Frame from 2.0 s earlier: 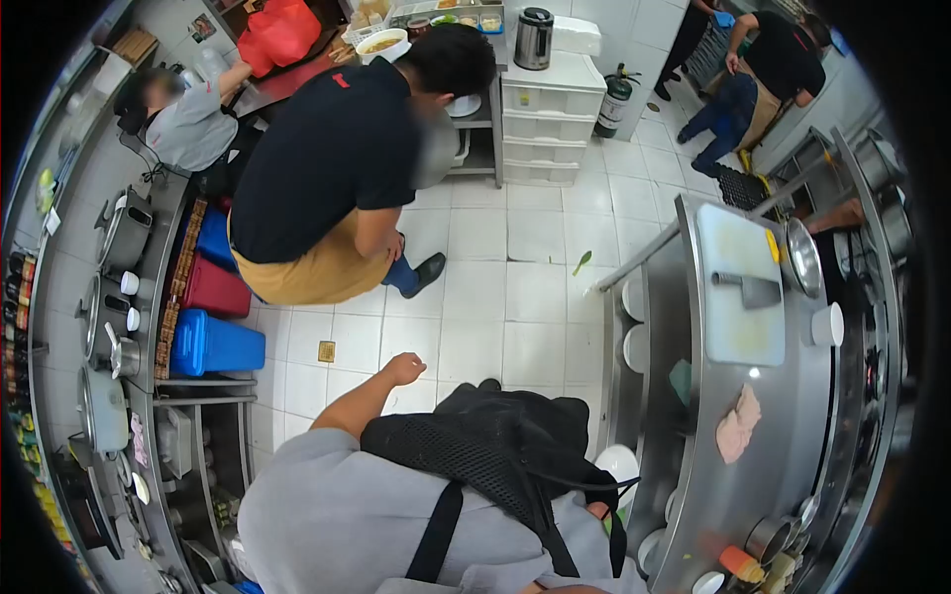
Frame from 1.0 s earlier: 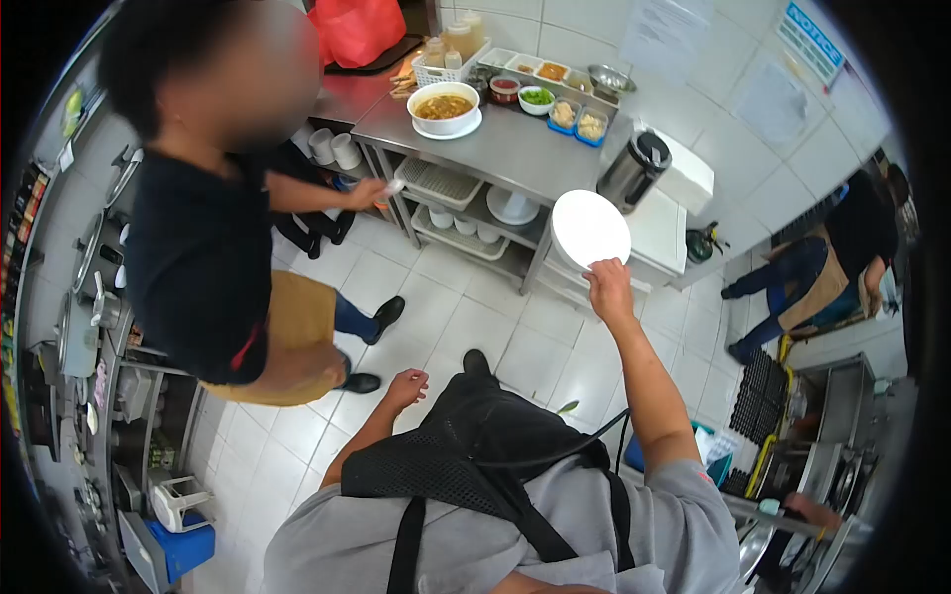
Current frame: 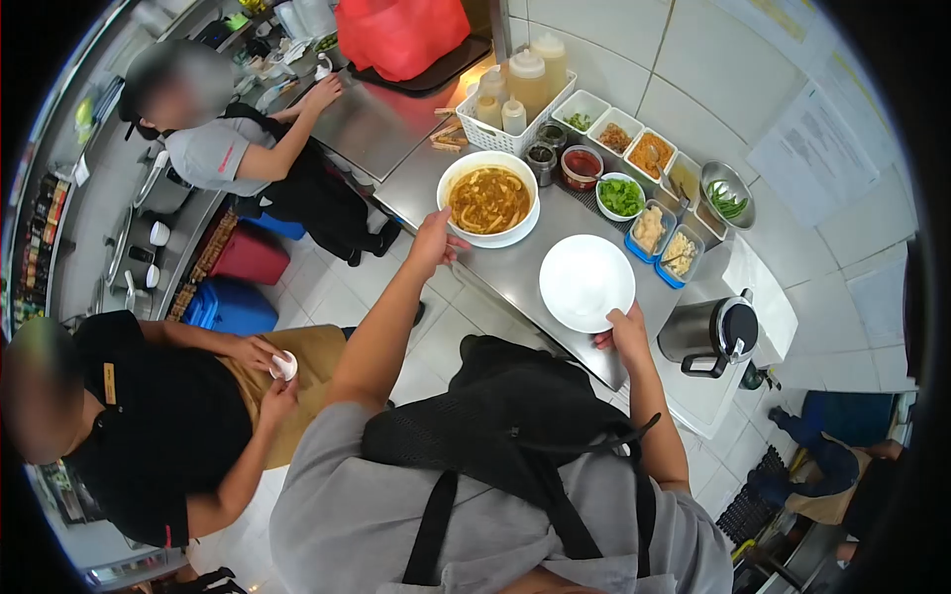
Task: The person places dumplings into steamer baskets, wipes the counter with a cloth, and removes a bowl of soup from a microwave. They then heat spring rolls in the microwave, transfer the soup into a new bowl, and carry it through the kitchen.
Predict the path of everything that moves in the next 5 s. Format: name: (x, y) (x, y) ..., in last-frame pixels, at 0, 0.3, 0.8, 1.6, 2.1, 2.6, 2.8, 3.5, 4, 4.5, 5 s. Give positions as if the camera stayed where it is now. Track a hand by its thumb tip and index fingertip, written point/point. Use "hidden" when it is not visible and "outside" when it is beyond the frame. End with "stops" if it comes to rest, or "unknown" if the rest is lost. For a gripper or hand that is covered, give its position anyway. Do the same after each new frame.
smaller white bowl: (587, 282) (592, 276) (575, 228) (492, 202) stops
large white soup bowl: (487, 198) (488, 196) (474, 175) (457, 162) (471, 166) (486, 155) (488, 150) (505, 162) (500, 177) (443, 164) (517, 202)
left hand: (451, 210)/(451, 213) (453, 211)/(462, 215) (438, 194)/(449, 198) (416, 174)/(423, 169) (424, 170)/(426, 153) (436, 168)/(437, 135) (434, 165)/(441, 126) (436, 173)/(452, 131) (437, 185)/(456, 148) (417, 194)/(412, 178) (482, 228)/(484, 230)
right hand: (612, 308)/(614, 292) (622, 302)/(619, 281) (608, 248)/(603, 235) (536, 206)/(554, 197) (581, 245)/(591, 234) (589, 260)/(597, 249) (590, 261)/(597, 247) (593, 265)/(597, 250) (589, 269)/(593, 254) (586, 268)/(592, 254) (543, 252)/(558, 217)

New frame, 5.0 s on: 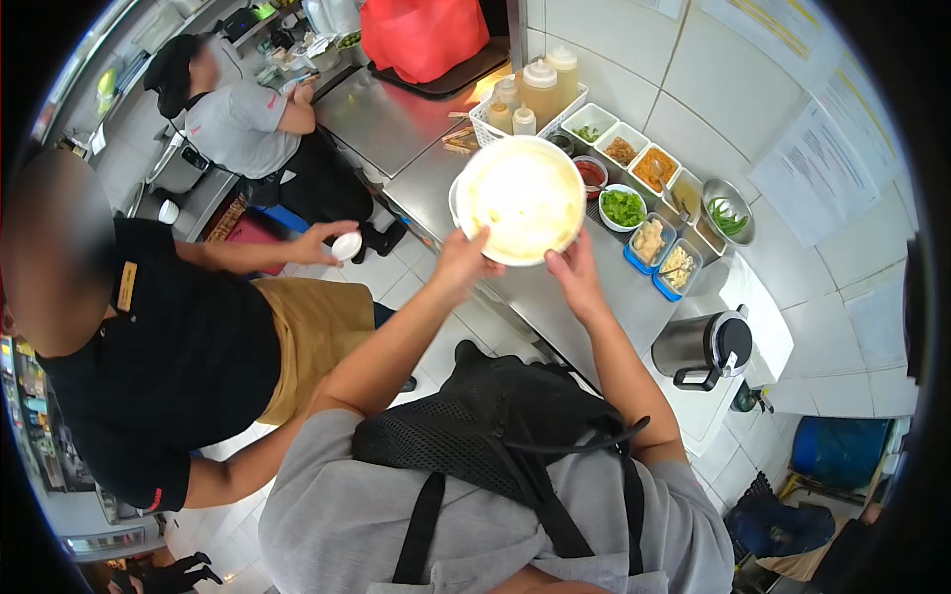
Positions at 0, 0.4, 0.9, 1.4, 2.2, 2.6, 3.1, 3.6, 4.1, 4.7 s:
large white soup bowl: (520, 200) (596, 293) (673, 456) (735, 525) (804, 514) (839, 481) (867, 438) (879, 383) (885, 324) (880, 262)
dark brown curtain: hidden hidden hidden hidden hidden (875, 253) (875, 253) (875, 253) (875, 253) (855, 200)
left hand: (485, 223)/(487, 226) (562, 306)/(555, 294) (593, 363)/(589, 336) (687, 482)/(718, 448) (821, 457)/(830, 442) (844, 457)/(848, 446) (836, 435)/(835, 425) (847, 375)/(843, 365) (871, 302)/(870, 294) (861, 203)/(858, 193)
right hand: (541, 249)/(559, 218) (613, 336)/(628, 306) (675, 495)/(678, 465) (730, 557)/(736, 532) (798, 539)/(799, 522) (837, 503)/(837, 489) (868, 457)/(866, 446) (883, 397)/(879, 386) (891, 338)/(886, 328) (887, 273)/(880, 262)

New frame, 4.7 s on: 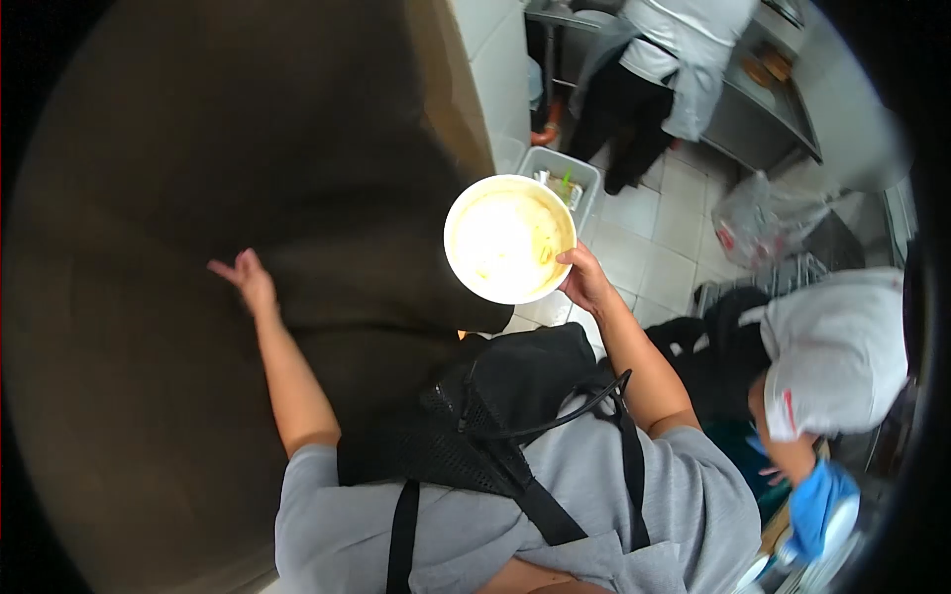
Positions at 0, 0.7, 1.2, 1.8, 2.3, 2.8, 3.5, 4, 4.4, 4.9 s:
large white soup bowl: (510, 239) (358, 126) (369, 68) hidden hidden hidden hidden hidden hidden hidden
dark brown curtain: (245, 252) (160, 280) (134, 249) (255, 183) (218, 313) (218, 313) (218, 313) (218, 313) (218, 313) hidden
left hand: (249, 247)/(214, 262) (161, 360)/(134, 406) (166, 361)/(131, 388) (201, 319)/(178, 319) (382, 358)/(373, 350) (485, 487)/(490, 486) (546, 518)/(552, 512) outside outside outside
right hand: (561, 253)/(547, 219) (381, 125)/(377, 131) (364, 71)/(369, 77) (378, 56)/(399, 73) (387, 219)/(391, 209) (440, 341)/(438, 335) (396, 544)/(396, 537) (374, 539)/(377, 533) (376, 535)/(379, 531) (301, 558)/(301, 552)

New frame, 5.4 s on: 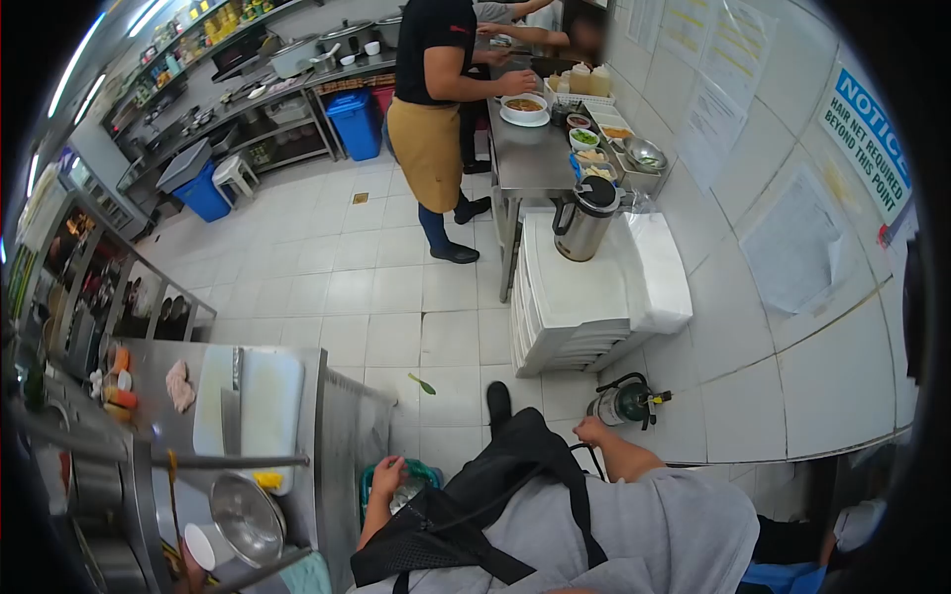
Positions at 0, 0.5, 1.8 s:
left hand: (402, 455)/(402, 454) (341, 328)/(342, 324) (242, 259)/(235, 261)
right hand: (575, 425)/(578, 433) (494, 338)/(506, 347) (419, 241)/(429, 247)

